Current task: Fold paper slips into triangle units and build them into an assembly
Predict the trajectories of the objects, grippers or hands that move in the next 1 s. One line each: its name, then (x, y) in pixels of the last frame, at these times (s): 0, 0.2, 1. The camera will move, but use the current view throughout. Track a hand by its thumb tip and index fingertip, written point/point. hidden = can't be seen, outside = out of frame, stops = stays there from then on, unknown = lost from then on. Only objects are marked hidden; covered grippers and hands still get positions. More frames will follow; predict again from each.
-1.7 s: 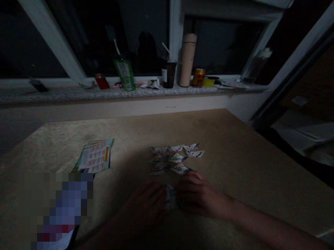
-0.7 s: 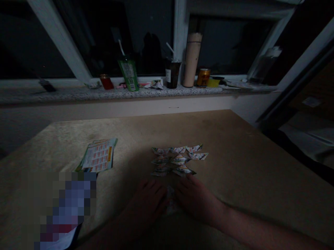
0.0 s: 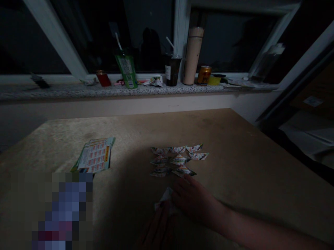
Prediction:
right hand: (177, 201)/(176, 198) (178, 202)/(176, 197) (184, 219)/(181, 214)

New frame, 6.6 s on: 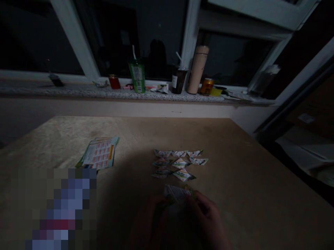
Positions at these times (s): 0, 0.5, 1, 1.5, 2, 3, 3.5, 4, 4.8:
folded printed paper slip: (176, 197) (172, 200) (174, 198) (174, 197) (176, 197) (171, 200) (173, 196) (168, 192) (176, 198)
left hand: (162, 210)/(166, 204) (167, 213)/(166, 196) (166, 213)/(170, 198) (160, 208)/(171, 203) (162, 209)/(173, 201) (165, 206)/(173, 192) (169, 197)/(171, 201) (172, 192)/(173, 197) (182, 196)/(181, 204)
right hand: (185, 197)/(186, 208) (186, 200)/(187, 209) (186, 201)/(184, 205) (186, 203)/(186, 195) (187, 203)/(181, 190) (189, 203)/(181, 199) (189, 192)/(185, 189) (177, 189)/(182, 206) (185, 189)/(179, 200)

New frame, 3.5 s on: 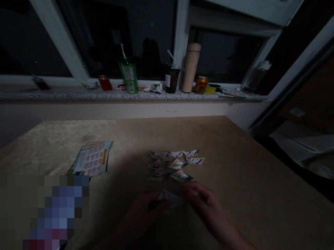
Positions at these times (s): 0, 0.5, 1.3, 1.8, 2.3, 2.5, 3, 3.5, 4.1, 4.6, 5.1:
folded printed paper slip: (170, 199) (165, 195) (173, 202) (172, 205) (171, 204) (171, 204) (172, 204) (174, 194) (174, 194) (178, 212) (174, 201)
left hand: (165, 201)/(168, 205) (169, 196)/(170, 201) (178, 199)/(178, 208) (177, 204)/(177, 212) (176, 202)/(175, 212) (177, 204)/(175, 213) (175, 201)/(173, 211) (171, 193)/(173, 191) (162, 189)/(163, 201) (166, 199)/(169, 206) (170, 191)/(173, 194)
right hand: (186, 195)/(182, 192) (173, 193)/(180, 210) (182, 192)/(176, 204) (179, 203)/(184, 217) (180, 204)/(185, 218) (179, 208)/(189, 222) (178, 205)/(190, 218) (181, 193)/(188, 213) (183, 192)/(193, 210) (175, 205)/(175, 207) (171, 193)/(169, 187)

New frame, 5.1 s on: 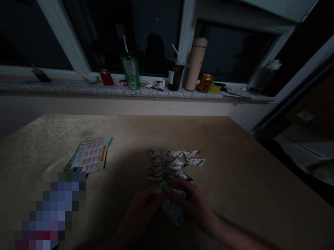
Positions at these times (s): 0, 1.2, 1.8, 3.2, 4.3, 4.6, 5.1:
folded printed paper slip: (172, 203) (168, 212) (171, 213) (168, 214) (164, 207) (164, 194) (164, 196)
left hand: (168, 192)/(172, 195) (161, 190)/(161, 192) (165, 194)/(168, 203) (172, 198)/(169, 207) (171, 203)/(171, 210) (152, 183)/(169, 192) (156, 189)/(160, 196)
right hand: (170, 195)/(167, 188) (171, 203)/(163, 194) (170, 198)/(172, 206) (168, 195)/(173, 203) (168, 193)/(170, 199) (175, 181)/(176, 185) (173, 186)/(179, 187)

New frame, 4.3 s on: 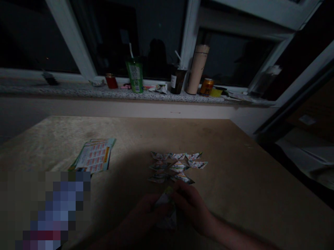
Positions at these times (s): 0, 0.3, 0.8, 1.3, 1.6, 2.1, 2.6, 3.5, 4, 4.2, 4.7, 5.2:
folded printed paper slip: (166, 208) (166, 196) (167, 198) (167, 202) (168, 205) (169, 210) (171, 207) (169, 199) (167, 202) (168, 204) (168, 205) (170, 208)
left hand: (173, 204)/(173, 212) (155, 184)/(171, 194) (158, 190)/(162, 198) (164, 193)/(163, 199) (166, 195)/(168, 204) (170, 209)/(165, 215) (162, 191)/(169, 215) (161, 194)/(163, 191) (160, 187)/(162, 208) (164, 189)/(161, 208) (165, 191)/(162, 204) (167, 195)/(167, 213)
right hand: (170, 194)/(173, 201) (177, 183)/(178, 187) (176, 188)/(181, 189) (174, 200)/(175, 207) (173, 202)/(164, 195) (175, 206)/(168, 204) (177, 199)/(169, 202) (176, 184)/(181, 204) (172, 192)/(175, 205) (173, 194)/(176, 206) (176, 192)/(181, 212) (177, 191)/(179, 213)

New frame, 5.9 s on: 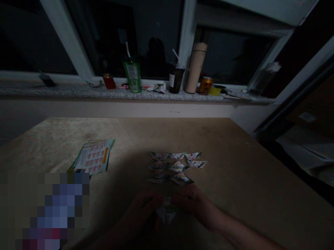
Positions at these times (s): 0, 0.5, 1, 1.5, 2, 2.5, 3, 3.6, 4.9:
folded printed paper slip: (167, 210) (165, 195) (162, 196) (164, 201) (166, 205) (167, 207) (170, 216) (170, 219) (165, 220)
left hand: (164, 196)/(162, 207) (167, 196)/(167, 201) (165, 192)/(164, 198) (164, 195)/(166, 196) (169, 203)/(173, 201) (172, 207)/(173, 213) (173, 211)/(177, 217) (175, 214)/(176, 221) (171, 214)/(173, 214)
right hand: (172, 199)/(186, 212) (176, 189)/(181, 206) (169, 206)/(177, 218) (167, 203)/(167, 215) (167, 201)/(163, 214) (167, 203)/(163, 218) (167, 200)/(166, 214) (168, 194)/(175, 208) (166, 202)/(171, 201)

